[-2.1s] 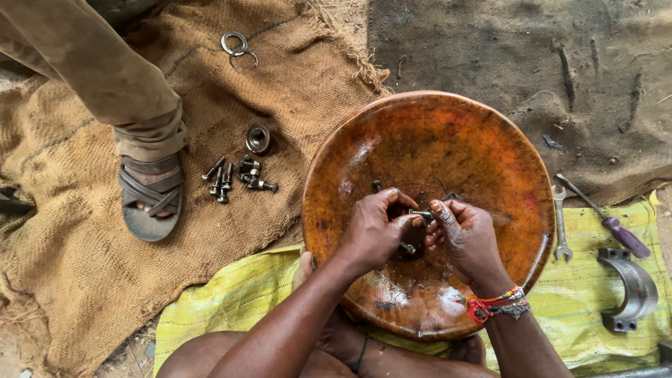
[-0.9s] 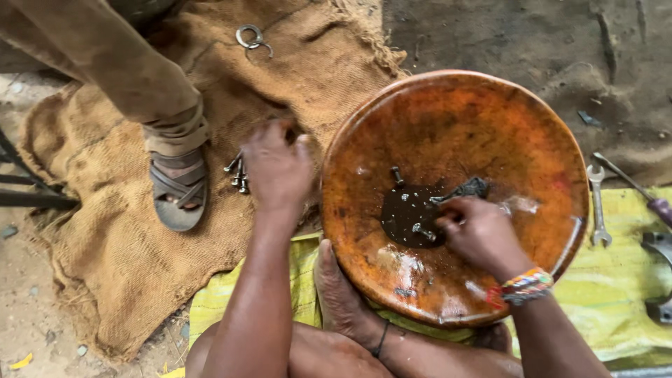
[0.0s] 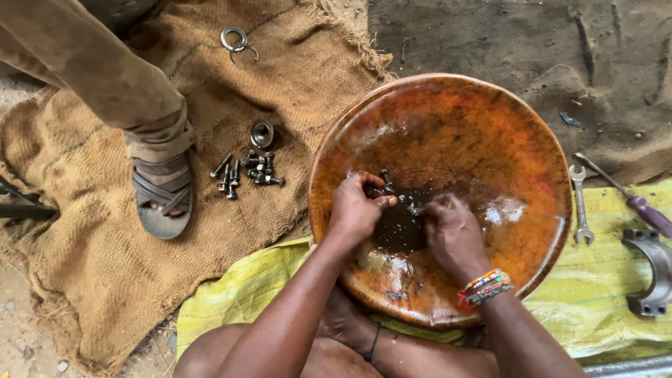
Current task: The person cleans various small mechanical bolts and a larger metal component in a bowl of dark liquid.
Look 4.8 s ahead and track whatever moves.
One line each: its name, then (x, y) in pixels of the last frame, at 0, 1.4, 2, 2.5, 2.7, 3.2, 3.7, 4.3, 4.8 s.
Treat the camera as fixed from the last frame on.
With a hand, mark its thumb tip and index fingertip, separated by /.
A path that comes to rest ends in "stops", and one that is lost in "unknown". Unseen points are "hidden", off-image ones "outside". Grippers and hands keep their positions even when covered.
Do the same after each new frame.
steel bolt with nut: (384, 195) (400, 207) (424, 208) (421, 203) (417, 198) (420, 201) (419, 204) (421, 205) (393, 180)
small dark oily rag: (422, 208) (416, 210) (433, 205) (434, 199) (436, 196) hidden hidden hidden (445, 199)
left hand: (388, 198)/(383, 187) (401, 207)/(404, 195) (414, 212)/(419, 220) (410, 203)/(414, 224) (409, 199)/(408, 206) (406, 203)/(407, 211) (408, 204)/(411, 209) (409, 205)/(407, 209) (392, 186)/(383, 180)
right hand: (431, 216)/(420, 210) (410, 214)/(405, 201) (433, 194)/(428, 196) (431, 200)/(429, 198) (432, 197)/(434, 191) (428, 201)/(419, 200) (433, 206)/(425, 208) (443, 200)/(437, 197) (437, 219)/(460, 189)

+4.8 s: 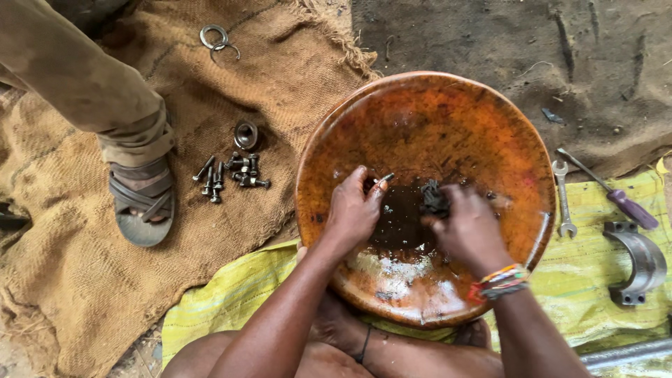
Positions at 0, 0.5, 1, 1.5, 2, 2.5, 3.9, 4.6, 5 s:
steel bolt with nut: (382, 181) (393, 189) (405, 197) (402, 197) (411, 194) (407, 199) (402, 199) (383, 179) (390, 194)
small dark oily rag: (434, 198) (407, 211) (424, 191) (416, 195) (424, 189) (427, 207) (423, 205) (380, 231) (408, 200)
left hand: (381, 186)/(372, 181) (383, 197)/(391, 188) (401, 204)/(406, 194) (396, 197)/(394, 210) (406, 199)/(411, 191) (398, 197)/(399, 214) (398, 185)/(394, 211) (374, 186)/(373, 177) (380, 202)/(386, 193)
right hand: (427, 218)/(448, 188) (419, 224)/(413, 212) (448, 182)/(427, 188) (409, 205)/(409, 197) (425, 199)/(423, 188) (419, 216)/(420, 213) (418, 211)/(414, 198) (381, 242)/(378, 215) (415, 204)/(415, 194)

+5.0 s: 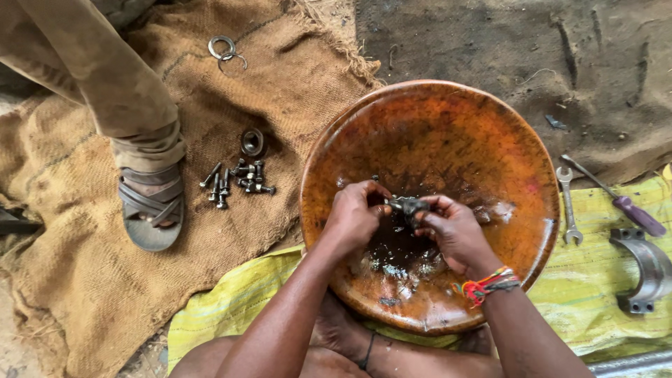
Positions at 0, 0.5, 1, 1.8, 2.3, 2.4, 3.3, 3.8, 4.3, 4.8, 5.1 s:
steel bolt with nut: (391, 203) (394, 208) (406, 195) (412, 203) (415, 204) (414, 205) (410, 203) (412, 207) (409, 204) (410, 202) (376, 185)
small dark oily rag: (408, 208) (411, 218) (425, 182) (425, 182) (425, 182) (425, 182) (425, 182) (425, 182) (425, 182) (425, 182) (420, 201)
left hand: (381, 210)/(387, 201) (387, 203)/(389, 219) (400, 201)/(398, 198) (405, 202)/(402, 204) (409, 208)/(408, 201) (408, 208)/(408, 201) (403, 206)/(404, 200) (396, 215)/(409, 207) (398, 214)/(409, 209) (397, 209)/(401, 206) (362, 193)/(364, 182)
right hand: (416, 212)/(416, 202) (416, 227)/(406, 210) (452, 196)/(444, 186) (424, 208)/(420, 192) (431, 193)/(422, 217) (449, 190)/(427, 210) (435, 197)/(419, 215) (419, 206)/(421, 217) (409, 211)/(410, 206) (412, 207)/(418, 206) (427, 213)/(427, 209)

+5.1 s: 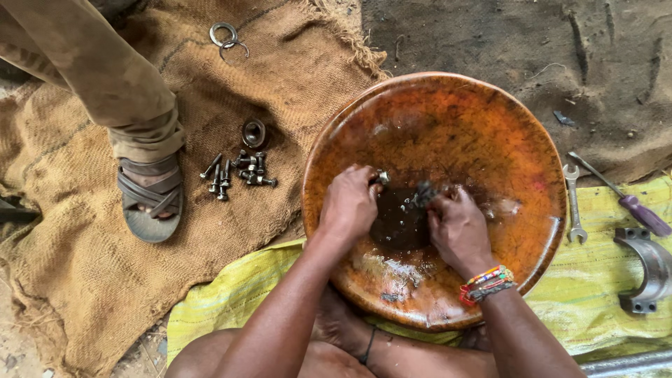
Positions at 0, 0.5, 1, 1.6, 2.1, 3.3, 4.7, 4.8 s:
steel bolt with nut: (380, 178) (408, 200) (330, 180) (242, 158) stops
dark steel bolt with nut: (378, 176) (378, 176) (378, 176) (381, 191) (411, 205) (402, 187) (417, 190) (415, 193)
small dark oily rag: (425, 195) (426, 213) (381, 231) (389, 235) (426, 207) (445, 198) (439, 202) (437, 203)
left hand: (366, 186)/(368, 174) (395, 204)/(399, 202) (305, 155)/(312, 151) (368, 184)/(379, 172) (409, 225)/(422, 193) (397, 185)/(412, 170) (405, 196)/(413, 187) (406, 191)/(415, 187)
right hand: (432, 208)/(432, 204) (416, 217)/(412, 207) (396, 237)/(396, 214) (409, 232)/(393, 216) (423, 210)/(426, 189) (448, 206)/(445, 195) (428, 203)/(431, 192) (426, 208)/(429, 194)

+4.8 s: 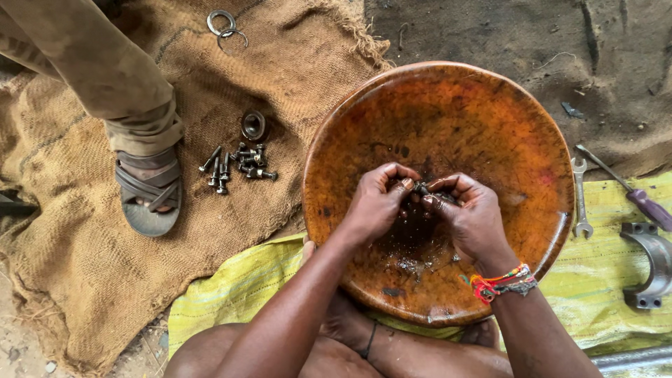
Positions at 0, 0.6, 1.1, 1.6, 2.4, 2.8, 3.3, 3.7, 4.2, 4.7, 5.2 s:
dark steel bolt with nut: (418, 187) (397, 167) (410, 191) (411, 206) (411, 196) (425, 205) (425, 204) (423, 187) (424, 193) (416, 194) (397, 175)
small dark oily rag: (440, 196) (413, 206) (434, 195) (425, 211) (438, 193) (441, 203) (449, 199) hidden hidden hidden hidden
left hand: (408, 184)/(418, 181) (384, 171)/(387, 171) (393, 199)/(403, 187) (405, 206)/(414, 200) (409, 204)/(412, 198) (415, 216)/(430, 209) (420, 213)/(431, 206) (416, 185)/(419, 170) (414, 191)/(419, 181) (407, 194)/(418, 188) (393, 178)/(395, 180)
right hand: (429, 202)/(432, 188) (413, 222)/(414, 192) (429, 208)/(429, 184) (417, 218)/(407, 207) (441, 204)/(431, 179) (429, 198)/(431, 195) (436, 192)/(435, 191) (431, 195)/(425, 192) (432, 196)/(424, 199) (428, 195)/(420, 194) (431, 203)/(429, 190)

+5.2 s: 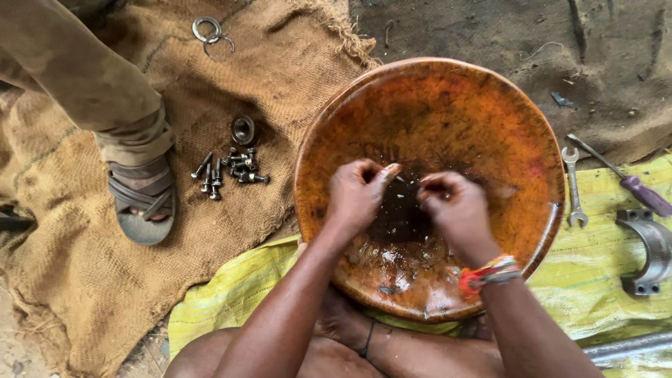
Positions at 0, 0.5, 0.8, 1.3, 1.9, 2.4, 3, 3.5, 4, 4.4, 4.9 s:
dark steel bolt with nut: (388, 172) (400, 187) (410, 186) (414, 186) (412, 179) (412, 185) stops
left hand: (385, 175)/(386, 177) (390, 187)/(391, 185) (400, 189)/(399, 191) (405, 192)/(409, 181) (401, 186)/(406, 176) (409, 191)/(414, 180) (412, 192)/(415, 180) (415, 194)/(418, 180) (417, 193)/(419, 181) (417, 196)/(420, 181) (408, 179)/(409, 180)
right hand: (425, 199)/(422, 186) (412, 201)/(407, 186) (420, 194)/(416, 179) (443, 176)/(426, 189) (430, 184)/(419, 216) (429, 194)/(423, 195) (434, 179)/(423, 213) (428, 191)/(428, 203) (434, 191)/(429, 196) (432, 185)/(426, 203) (431, 183)/(427, 187)

